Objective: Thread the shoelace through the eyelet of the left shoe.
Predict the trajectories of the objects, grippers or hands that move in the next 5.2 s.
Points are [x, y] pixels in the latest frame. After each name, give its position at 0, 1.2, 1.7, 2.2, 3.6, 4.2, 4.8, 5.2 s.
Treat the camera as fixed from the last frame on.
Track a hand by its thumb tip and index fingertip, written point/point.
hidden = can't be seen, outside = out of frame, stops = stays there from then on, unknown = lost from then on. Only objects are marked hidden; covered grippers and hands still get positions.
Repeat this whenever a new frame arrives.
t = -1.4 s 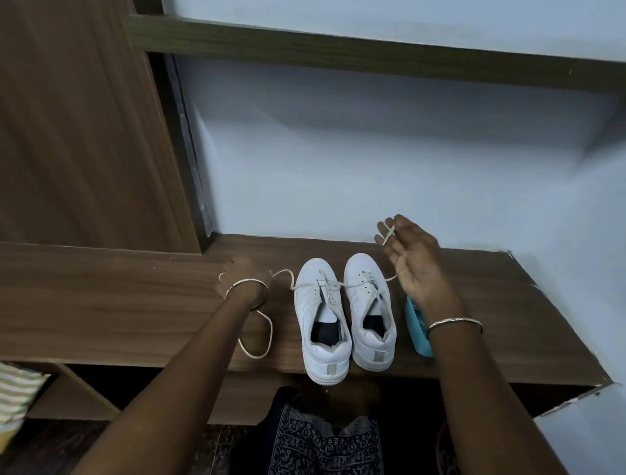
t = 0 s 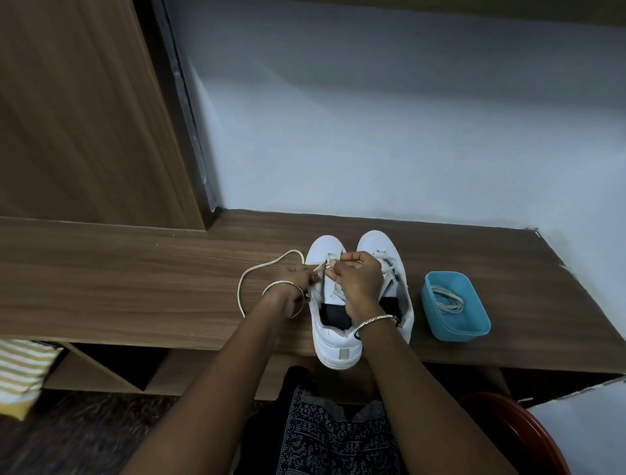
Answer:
white shoelace: [293, 253] [304, 261] [282, 280] [323, 270] [316, 268] [303, 263] [309, 267] [257, 270]
left hand: [317, 286]/[324, 273] [298, 261]/[306, 268] [253, 248]/[257, 255] [324, 269]/[319, 267] [314, 268]/[312, 260] [294, 262]/[305, 272] [311, 270]/[316, 262] [315, 267]/[306, 272]
right hand: [334, 266]/[341, 261] [329, 265]/[327, 270] [331, 274]/[325, 272] [332, 267]/[327, 272] [328, 271]/[326, 271] [331, 274]/[341, 270] [329, 276]/[345, 269] [330, 275]/[339, 268]

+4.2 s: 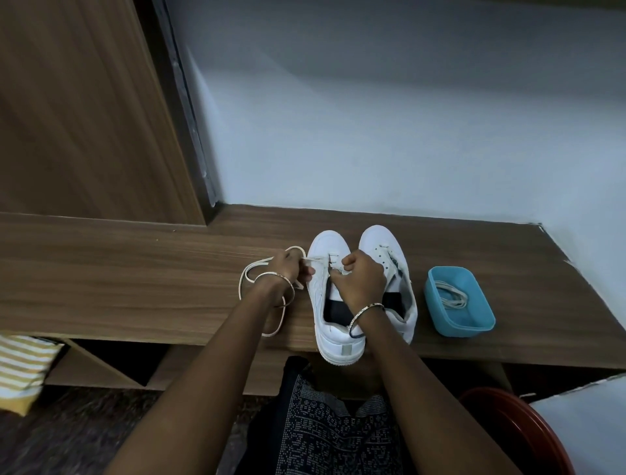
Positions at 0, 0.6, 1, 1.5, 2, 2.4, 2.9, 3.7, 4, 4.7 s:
white shoelace: [305, 258] [311, 262] [258, 265] [296, 285] [259, 267] [276, 277] [276, 279] [293, 252] [294, 282] [295, 291]
left hand: [295, 257]/[307, 267] [313, 265]/[318, 257] [317, 261]/[308, 267] [296, 282]/[296, 299] [307, 260]/[309, 256] [280, 232]/[281, 228] [305, 214]/[314, 197] [252, 249]/[255, 246] [330, 211]/[332, 219] [350, 250]/[344, 257]
right hand: [333, 269]/[343, 264] [331, 271]/[347, 264] [332, 270]/[342, 262] [333, 269]/[340, 265] [333, 270]/[340, 267] [334, 269]/[340, 268] [278, 236]/[281, 251] [404, 221]/[390, 224] [346, 236]/[346, 241] [351, 254]/[355, 253]

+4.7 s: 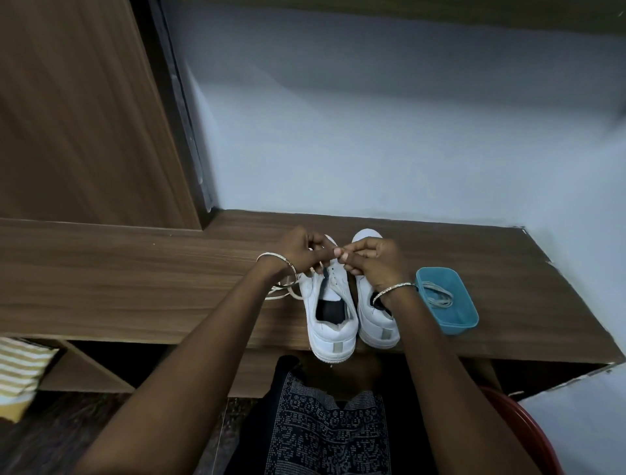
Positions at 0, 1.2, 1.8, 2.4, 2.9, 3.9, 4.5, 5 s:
white shoelace: [288, 291] [270, 282] [269, 282] [270, 282] [324, 264] [308, 264] [335, 266] [325, 264]
left hand: [340, 251]/[334, 258] [332, 264]/[325, 269] [329, 262]/[324, 267] [330, 263]/[330, 267] [338, 275]/[300, 259] [342, 282]/[293, 271] [342, 282]/[285, 270] [340, 282]/[285, 268]
right hand: [341, 255]/[345, 255] [346, 268]/[344, 272] [345, 268]/[340, 265] [339, 257]/[339, 266] [353, 261]/[357, 265] [351, 263]/[345, 260] [409, 273]/[404, 271] [345, 264]/[340, 258]

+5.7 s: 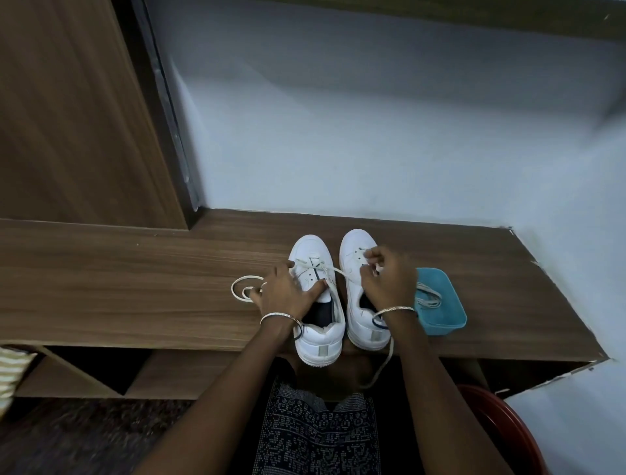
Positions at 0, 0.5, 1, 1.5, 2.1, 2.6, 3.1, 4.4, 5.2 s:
white shoelace: [331, 268] [328, 266] [330, 269] [317, 266] [284, 276] [313, 253] [333, 261] [329, 266] [330, 272]
left hand: [325, 276]/[294, 266] [320, 274]/[300, 274] [302, 267]/[299, 282] [293, 268]/[295, 277] [293, 243]/[305, 242] [273, 247]/[270, 237] [257, 266]/[257, 265] [317, 264]/[321, 265] [315, 271]/[316, 273]
right hand: [366, 267]/[362, 260] [353, 266]/[347, 271] [351, 276]/[346, 271] [344, 268]/[341, 273] [302, 269]/[308, 258] [339, 254]/[326, 268] [410, 249]/[401, 259] [334, 266]/[335, 264] [340, 279]/[333, 287]

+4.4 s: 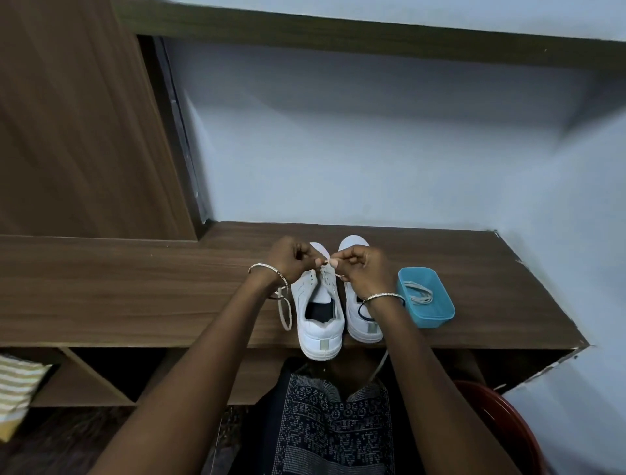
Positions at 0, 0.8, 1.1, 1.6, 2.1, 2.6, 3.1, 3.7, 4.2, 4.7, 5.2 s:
white shoelace: [328, 264] [329, 272] [330, 273] [329, 274] [331, 269] [334, 275] [332, 272] [339, 275] [330, 278] [343, 275] [338, 276]
left hand: [317, 263]/[321, 264] [316, 272]/[316, 274] [317, 271]/[318, 276] [320, 276]/[323, 277] [329, 295]/[295, 266] [327, 291]/[277, 281] [324, 292]/[284, 283] [320, 292]/[297, 282] [315, 282]/[302, 276] [308, 284]/[302, 274] [305, 281]/[316, 268]
right hand: [332, 264]/[333, 261] [338, 279]/[332, 286] [338, 278]/[330, 279] [335, 273]/[328, 275] [356, 264]/[358, 259] [354, 278]/[352, 279] [360, 272]/[354, 277] [353, 275]/[355, 278] [340, 273]/[339, 281] [370, 282]/[363, 288] [346, 272]/[348, 273]

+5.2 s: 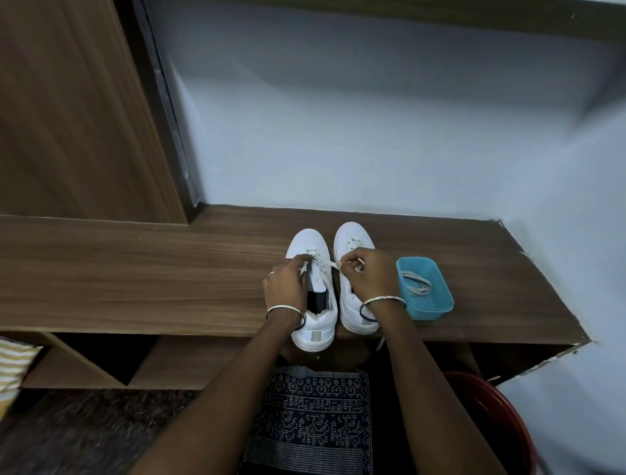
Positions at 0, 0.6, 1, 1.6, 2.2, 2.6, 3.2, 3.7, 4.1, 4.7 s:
white shoelace: [333, 264] [329, 265] [332, 276] [334, 276] [340, 279] [342, 236] [379, 263] [377, 266] [343, 270] [334, 264]
left hand: [298, 270]/[310, 255] [298, 272]/[306, 257] [309, 274]/[302, 264] [319, 253]/[325, 253] [345, 251]/[340, 254] [312, 230]/[307, 242] [323, 240]/[322, 239] [369, 266]/[376, 265] [348, 248]/[349, 255] [296, 247]/[293, 260]
right hand: [341, 261]/[343, 262] [333, 267]/[338, 266] [336, 260]/[344, 254] [335, 295]/[335, 287] [357, 267]/[360, 255] [376, 243]/[368, 257] [420, 210]/[414, 201] [406, 215]/[406, 205] [373, 228]/[361, 233] [334, 254]/[336, 250]

